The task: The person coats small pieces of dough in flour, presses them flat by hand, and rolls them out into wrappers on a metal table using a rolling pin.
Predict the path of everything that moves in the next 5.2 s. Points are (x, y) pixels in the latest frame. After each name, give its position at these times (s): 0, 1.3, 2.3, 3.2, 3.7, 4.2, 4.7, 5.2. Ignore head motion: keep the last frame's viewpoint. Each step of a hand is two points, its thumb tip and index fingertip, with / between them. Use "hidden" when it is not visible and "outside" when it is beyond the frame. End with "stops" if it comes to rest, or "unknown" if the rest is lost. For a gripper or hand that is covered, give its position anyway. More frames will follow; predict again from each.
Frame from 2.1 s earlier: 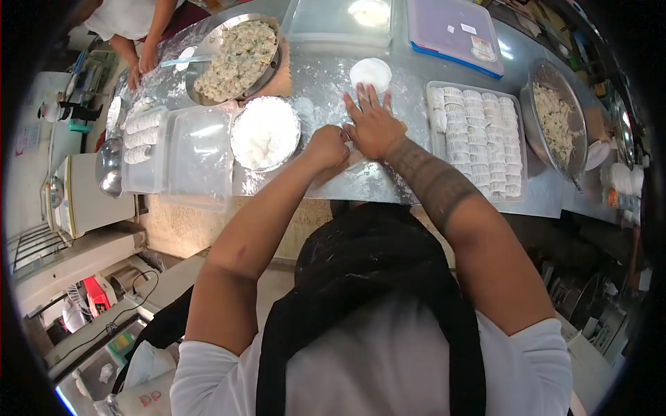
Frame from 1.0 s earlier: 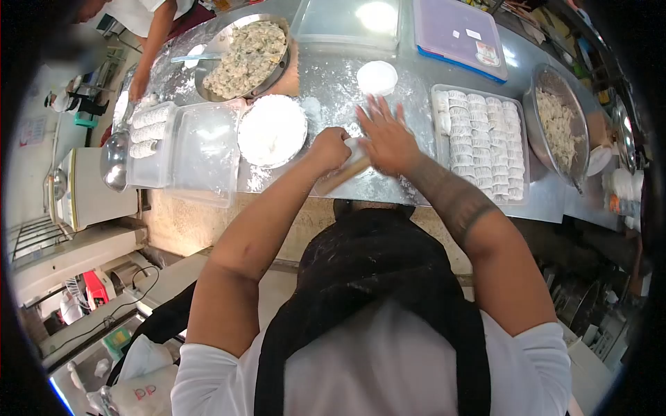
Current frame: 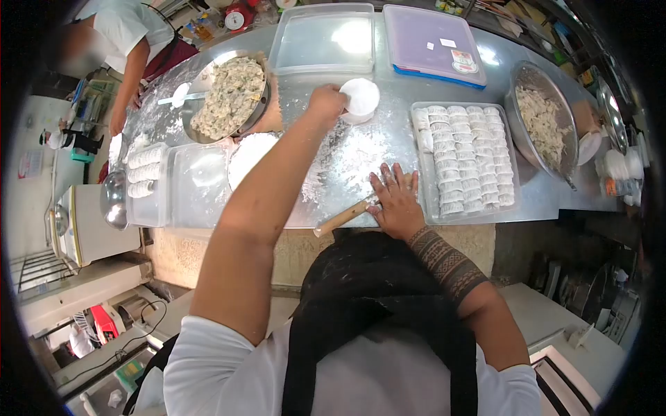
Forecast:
white dough wrapper: hidden hidden (265, 162) (350, 174) (350, 172) (351, 171) (359, 171) (355, 176)
left hand: (347, 101)/(349, 97) (270, 167)/(270, 151) (262, 169)/(261, 151) (352, 177)/(347, 163) (392, 162)/(392, 127) (351, 173)/(348, 161) (352, 174)/(359, 163) (360, 174)/(354, 162)

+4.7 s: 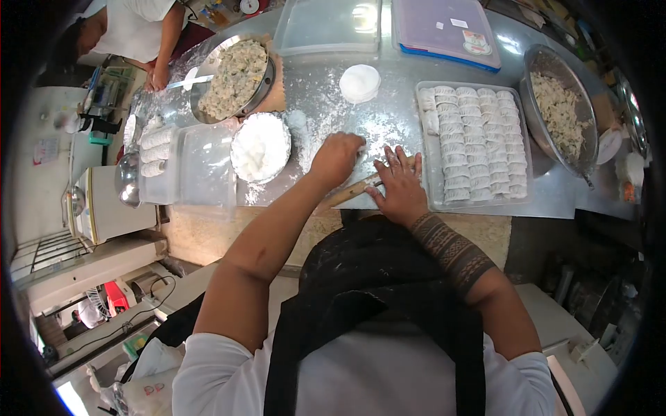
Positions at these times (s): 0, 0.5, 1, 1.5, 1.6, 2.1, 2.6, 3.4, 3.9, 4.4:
wooden rolling pin: (369, 183) (360, 190) (344, 162) (345, 162) (348, 171) (349, 173) (350, 173) (346, 168) stops
white dough wrapper: (360, 151) (356, 156) (349, 166) (345, 163) (344, 160) (345, 158) (346, 156) (346, 165) (347, 170) (341, 166)
left hand: (352, 154)/(360, 142) (361, 155)/(356, 142) (338, 151)/(340, 130) (334, 157)/(337, 149) (336, 156)/(341, 149) (338, 157)/(342, 148) (337, 158)/(343, 145) (334, 163)/(337, 153) (335, 164)/(336, 151) (328, 160)/(328, 152)
right hand: (369, 188)/(379, 161) (371, 189)/(380, 156) (336, 124)/(338, 94) (335, 129)/(337, 97) (347, 147)/(349, 112) (352, 149)/(353, 116) (352, 149)/(351, 116) (339, 137)/(336, 107) (339, 142)/(334, 113) (335, 138)/(333, 109)

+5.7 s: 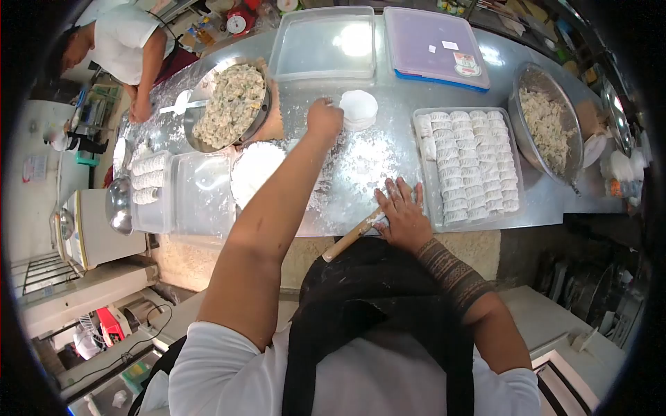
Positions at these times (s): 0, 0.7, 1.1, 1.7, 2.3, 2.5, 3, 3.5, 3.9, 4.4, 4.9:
wooden rolling pin: (366, 224) (362, 226) (360, 220) (360, 219) (360, 219) (365, 217) (375, 213) (376, 212) (364, 216) stops
white dough wrapper: hidden hidden (275, 171) (274, 168) (297, 165) (350, 178) (350, 178) (350, 178) (350, 178) (362, 169) (364, 179)
left hand: (342, 109)/(339, 101) (266, 172)/(262, 160) (271, 177)/(273, 162) (272, 176)/(276, 159) (304, 172)/(297, 154) (350, 183)/(347, 171) (391, 172)/(382, 140) (391, 169)/(382, 136) (351, 175)/(345, 166) (358, 170)/(363, 154) (363, 180)/(361, 168)

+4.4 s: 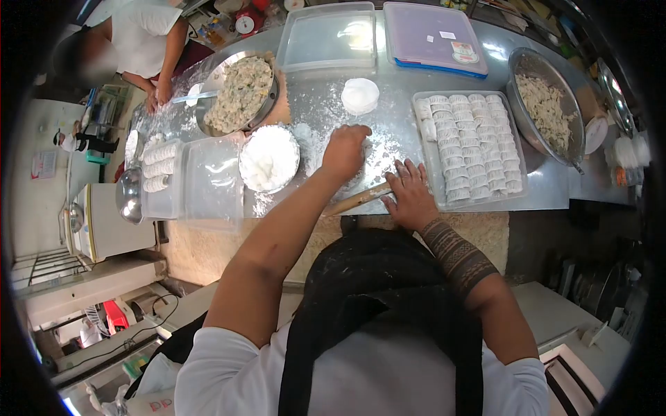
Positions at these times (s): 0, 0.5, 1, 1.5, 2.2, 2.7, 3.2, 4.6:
wooden rolling pin: (371, 193) (368, 194) (358, 173) (358, 174) (360, 191) (360, 190) (358, 188) (352, 178)
white dough wrapper: (364, 149) (367, 161) (358, 178) (356, 172) (357, 169) (355, 167) (353, 169) (348, 171)
left hand: (361, 150)/(366, 135) (366, 161)/(364, 150) (351, 167)/(353, 146) (346, 174)/(351, 164) (347, 169)/(349, 163) (344, 167)/(348, 161) (348, 165)/(349, 159) (338, 166)/(334, 155)
right hand: (384, 197)/(389, 174) (384, 197)/(390, 169) (355, 140)/(359, 112) (350, 141)/(351, 113) (372, 178)/(371, 146) (370, 171)/(369, 140) (367, 169)/(365, 138) (344, 150)/(341, 119)

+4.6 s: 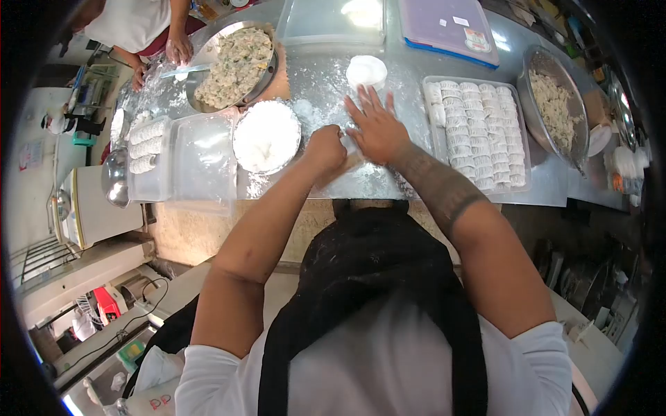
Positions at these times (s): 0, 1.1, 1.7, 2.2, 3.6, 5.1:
wooden rolling pin: (356, 160) (365, 184) (365, 185) (364, 177) stops
white dough wrapper: (351, 152) (368, 68) stops
white dough wrapper: hidden hidden hidden hidden (278, 131) (355, 143)
left hand: (340, 146)/(336, 134) (349, 76)/(345, 70) (264, 147)/(261, 133) (268, 138)/(261, 126) (283, 137)/(274, 122) (361, 152)/(354, 134)
right hand: (349, 130)/(347, 98) (377, 184)/(380, 149) (377, 183)/(380, 151) (380, 176)/(389, 150) (382, 177)/(391, 152) (385, 179)/(392, 157)

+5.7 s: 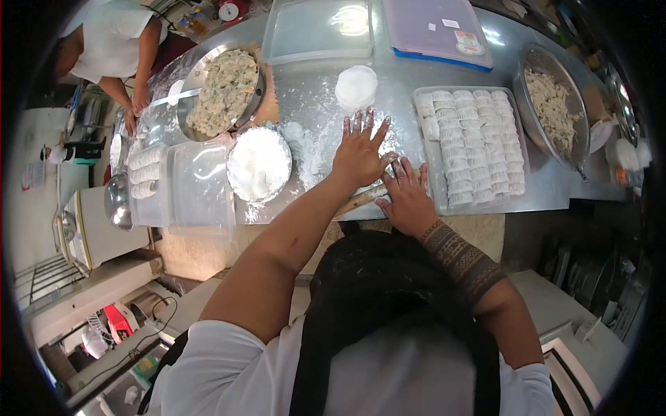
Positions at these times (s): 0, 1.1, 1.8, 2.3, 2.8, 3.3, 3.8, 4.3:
wooden rolling pin: (373, 193) (364, 196) (359, 182) (358, 188) (357, 186) (355, 186) (356, 188) (358, 193)
white dough wrapper: hidden (354, 155) (356, 167) (354, 176) stops
left hand: (392, 152)/(386, 118) (352, 155)/(355, 141) (353, 170)/(351, 152) (345, 172)/(348, 165) (341, 175)/(345, 163) (336, 172)/(342, 163) (340, 176)/(341, 164) (342, 175)/(344, 165)
right hand: (380, 200)/(384, 173) (378, 198)/(382, 168) (359, 152)/(361, 122) (364, 164)/(363, 132) (362, 160)/(359, 128) (359, 158)/(357, 126) (362, 160)/(359, 130) (364, 170)/(361, 138)

